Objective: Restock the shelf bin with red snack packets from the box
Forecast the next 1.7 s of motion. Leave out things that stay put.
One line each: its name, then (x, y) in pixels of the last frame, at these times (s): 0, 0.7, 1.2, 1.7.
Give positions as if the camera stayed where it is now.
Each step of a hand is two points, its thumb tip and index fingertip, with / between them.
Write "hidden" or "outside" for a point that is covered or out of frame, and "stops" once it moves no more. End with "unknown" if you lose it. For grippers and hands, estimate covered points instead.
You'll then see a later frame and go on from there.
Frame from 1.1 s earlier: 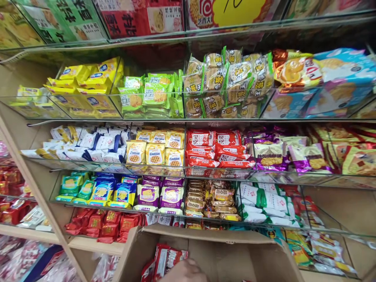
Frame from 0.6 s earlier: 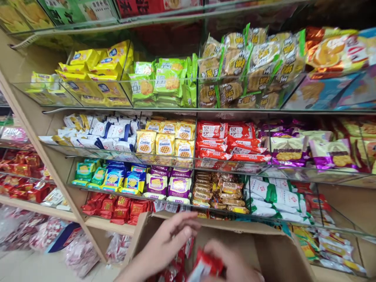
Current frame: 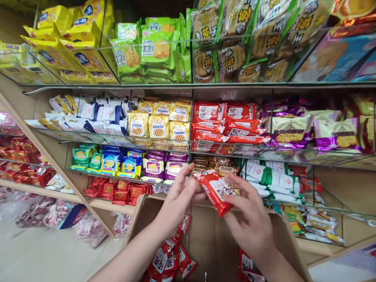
red snack packet: (216, 190) (215, 198) (213, 172) (222, 103)
left hand: (197, 180)/(195, 165) (216, 191)/(206, 157) (197, 185)/(192, 158) (170, 191)/(174, 191)
right hand: (225, 206)/(221, 201) (226, 197)/(228, 173) (236, 175)/(240, 171) (230, 102)/(241, 100)

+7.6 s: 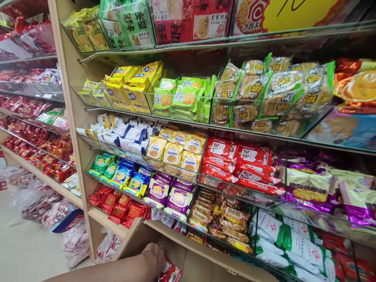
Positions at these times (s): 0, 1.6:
red snack packet: (170, 272) (183, 233)
left hand: (149, 277)/(162, 263) (170, 219)/(166, 230)

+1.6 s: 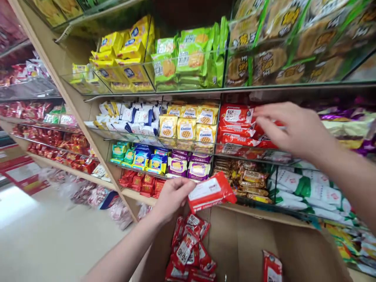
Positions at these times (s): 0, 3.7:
left hand: (198, 183)/(194, 193) (184, 187)/(188, 184)
right hand: (253, 138)/(246, 134) (236, 106)/(237, 102)

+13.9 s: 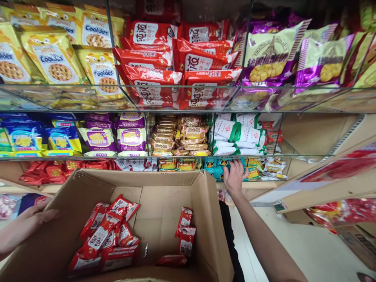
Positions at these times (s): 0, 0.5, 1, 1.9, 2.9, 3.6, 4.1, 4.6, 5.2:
open cardboard box: hidden (126, 239) (138, 234) (144, 238) stops
red snack packet: (186, 240) (186, 240) (186, 240) (186, 240) (186, 240) (169, 241) (160, 242) (167, 251) (164, 254)
right hand: (225, 167)/(227, 162) (204, 224)/(208, 194) (213, 229)/(211, 189) (225, 237)/(227, 204) (201, 243)/(191, 230) (182, 208)/(179, 210) (159, 230)/(157, 222) (165, 238)/(167, 246) (165, 242)/(164, 242)

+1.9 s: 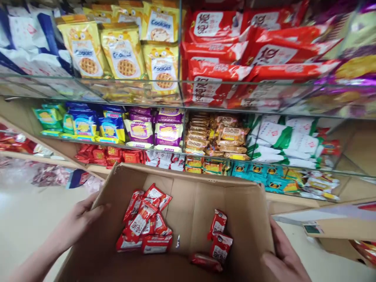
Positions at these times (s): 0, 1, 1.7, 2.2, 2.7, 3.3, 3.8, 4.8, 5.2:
red snack packet: (220, 248) (220, 248) (198, 238) (186, 233) (196, 244) (193, 247) (202, 258) (209, 228) (218, 195)
left hand: (115, 202)/(115, 189) (155, 220)/(167, 210) (175, 228)/(186, 212) (187, 227)/(189, 205) (199, 246)/(199, 216) (197, 249)/(197, 220) (202, 267)/(211, 229) (196, 230)/(194, 222) (204, 189)/(199, 179)
right hand: (262, 248)/(263, 213) (239, 249)/(232, 234) (207, 205)/(203, 206) (188, 222)/(186, 214) (198, 232)/(200, 240) (199, 237)/(196, 236) (213, 255)/(213, 246) (226, 253)/(230, 232) (228, 213)/(241, 188)

